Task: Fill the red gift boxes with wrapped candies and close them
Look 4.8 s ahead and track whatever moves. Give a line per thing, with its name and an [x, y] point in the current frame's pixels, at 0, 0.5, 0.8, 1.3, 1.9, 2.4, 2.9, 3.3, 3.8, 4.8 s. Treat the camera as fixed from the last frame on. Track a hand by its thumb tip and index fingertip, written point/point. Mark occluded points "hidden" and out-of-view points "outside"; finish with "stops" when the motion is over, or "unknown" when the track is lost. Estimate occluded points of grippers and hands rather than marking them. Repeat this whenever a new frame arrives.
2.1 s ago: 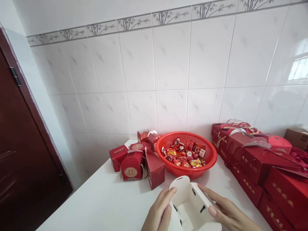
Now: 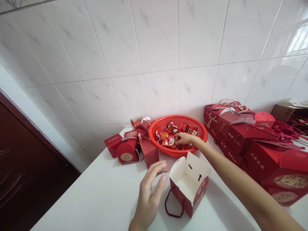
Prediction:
left hand: [164, 174]/[167, 165] [174, 149]/[175, 154] [175, 157]/[179, 150] [180, 158]/[183, 154] [180, 158]/[181, 160] [186, 157]/[186, 159] [185, 148]/[181, 151] [186, 139]/[180, 144] [175, 143]/[184, 140] [188, 141]/[186, 143]
right hand: [175, 144]/[177, 143] [179, 151]/[179, 146] [185, 142]/[187, 143] [185, 142]/[190, 142] [185, 142]/[186, 143] [186, 140]/[186, 139] [185, 136]/[185, 137] [182, 136]/[183, 138] [189, 131]/[192, 130] [190, 129]/[190, 129]

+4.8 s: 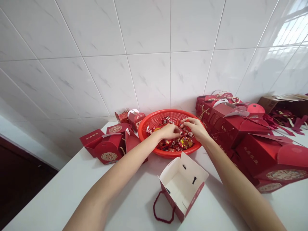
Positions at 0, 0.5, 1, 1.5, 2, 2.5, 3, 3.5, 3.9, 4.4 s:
handful of red and yellow wrapped candies: [184, 128] [182, 128] [182, 124] [186, 122] [186, 121] [186, 122] [187, 121] [186, 122] [185, 123] [183, 127]
left hand: [180, 136]/[178, 138] [178, 128]/[177, 131] [172, 118]/[176, 120] [177, 144]/[180, 147] [176, 152]/[184, 144] [177, 152]/[178, 150] [175, 143]/[176, 138] [174, 129]/[174, 129] [176, 121]/[176, 122] [173, 127]/[174, 123]
right hand: [183, 123]/[182, 123] [184, 123]/[182, 123] [184, 122]/[184, 119] [188, 118]/[189, 117] [188, 119]/[190, 117] [188, 119]/[190, 117] [188, 119]/[190, 117] [187, 119]/[189, 117] [185, 120]/[187, 116] [182, 125]/[181, 119]

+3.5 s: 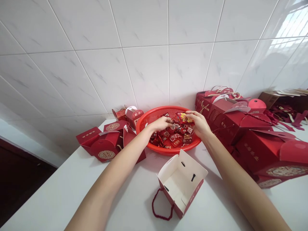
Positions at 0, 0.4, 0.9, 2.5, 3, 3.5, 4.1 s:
red gift box with red cord handle: [181, 183] [181, 183] [181, 183] [177, 189] [177, 183] [176, 183] [178, 189]
handful of red and yellow wrapped candies: [184, 118] [183, 119] [182, 124] [171, 195] [171, 195] hidden hidden
left hand: [172, 126]/[173, 126] [175, 118]/[175, 119] [171, 124]/[172, 120] unknown
right hand: [185, 115]/[188, 113] [183, 117]/[186, 112] [180, 121]/[179, 116] [173, 170]/[168, 165] [192, 170]/[184, 157] [184, 201]/[192, 199] [180, 193]/[183, 177]

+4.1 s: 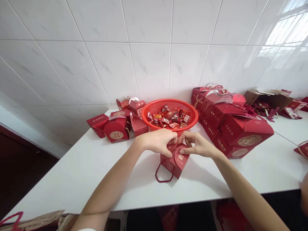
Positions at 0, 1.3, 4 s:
right hand: [178, 152]/[180, 145] [182, 148]/[178, 147] [251, 102]/[249, 102]

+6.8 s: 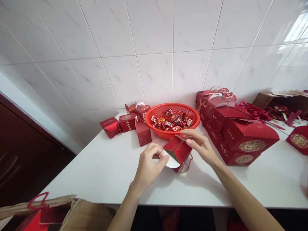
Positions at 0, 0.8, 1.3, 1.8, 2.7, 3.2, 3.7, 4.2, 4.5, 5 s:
left hand: [167, 155]/[163, 160] [173, 163]/[166, 138] [175, 165]/[166, 140] [165, 151]/[163, 135] [170, 122]/[172, 120] [174, 122]/[175, 121] [173, 113]/[175, 112] [178, 111]/[177, 111] [172, 124]/[178, 121] [173, 125]/[175, 123]
right hand: [186, 140]/[180, 135] [180, 146]/[182, 148] [197, 164]/[185, 139] [193, 157]/[184, 136] [189, 119]/[188, 118] [182, 107]/[186, 110] [185, 105]/[186, 106] [184, 106]/[186, 106] [186, 105]/[188, 106] [187, 107]/[188, 106]

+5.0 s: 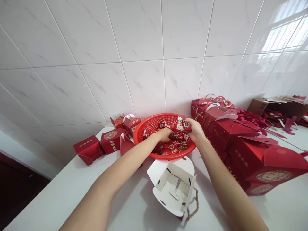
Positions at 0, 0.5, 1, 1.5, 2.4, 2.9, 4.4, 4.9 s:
left hand: [168, 141]/[171, 138] [172, 121]/[173, 126] [167, 123]/[167, 126] [172, 147]/[173, 143] [172, 144]/[174, 136] [179, 155]/[187, 149] [164, 126]/[167, 121] [168, 134]/[170, 132]

